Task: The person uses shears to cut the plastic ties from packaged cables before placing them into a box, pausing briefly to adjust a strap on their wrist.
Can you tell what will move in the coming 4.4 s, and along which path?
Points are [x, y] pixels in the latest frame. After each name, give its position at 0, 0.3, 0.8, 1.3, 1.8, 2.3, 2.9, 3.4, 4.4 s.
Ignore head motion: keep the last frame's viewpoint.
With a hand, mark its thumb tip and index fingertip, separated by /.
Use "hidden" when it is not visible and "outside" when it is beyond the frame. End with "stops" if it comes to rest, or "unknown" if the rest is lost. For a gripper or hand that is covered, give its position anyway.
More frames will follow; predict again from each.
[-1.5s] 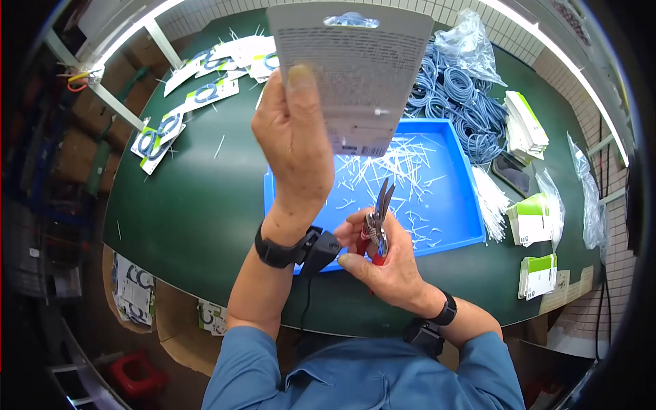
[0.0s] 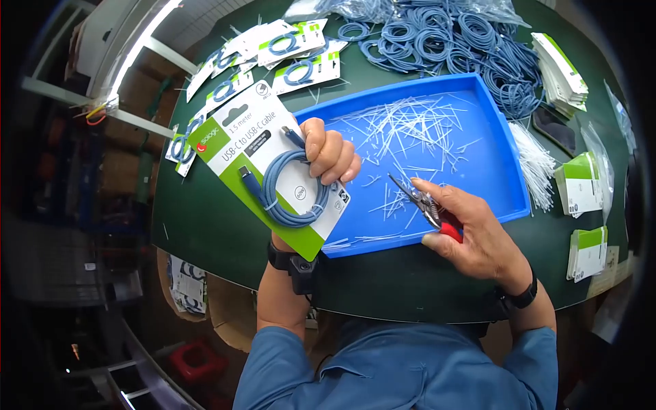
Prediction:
red-handled shears: [430, 210] [375, 246] [365, 248] [371, 240] [389, 194] [362, 191] [368, 186] [363, 205] [375, 222]
blue cable on green-and-white card: [270, 169] [248, 183] [248, 213] [252, 199] [258, 201] [263, 204] [262, 209] [262, 200] [268, 197]
left hand: [282, 132]/[308, 157] [254, 125]/[280, 166] [232, 145]/[284, 193] [241, 147]/[282, 180] [257, 161]/[282, 173] [252, 174]/[282, 173] [255, 182]/[286, 179] [269, 171]/[283, 172] [276, 172]/[289, 169]
right hand: [424, 244]/[416, 183] [396, 274]/[379, 216] [387, 278]/[368, 223] [395, 264]/[373, 218] [366, 235]/[371, 198] [341, 222]/[349, 191] [342, 224]/[347, 199] [337, 222]/[346, 193] [336, 219]/[345, 202]

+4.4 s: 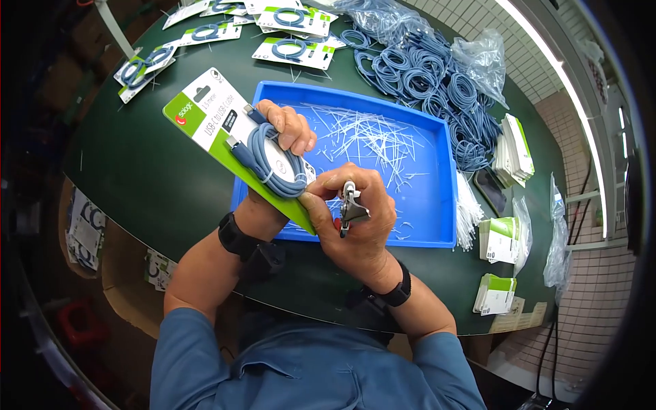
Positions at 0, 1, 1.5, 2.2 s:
red-handled shears: [348, 208] [429, 184] [426, 182] [410, 188]
blue cable on green-and-white card: [244, 147] [109, 240] hidden hidden
blue cable on green-and-white card: [293, 51] [293, 51] [293, 51] [294, 36]
left hand: [266, 123]/[278, 126] [71, 222]/[95, 231] [240, 77]/[236, 63] [281, 48]/[292, 30]
right hand: [304, 195]/[329, 179] [400, 199]/[410, 179] [406, 199]/[410, 166] [400, 216]/[403, 168]

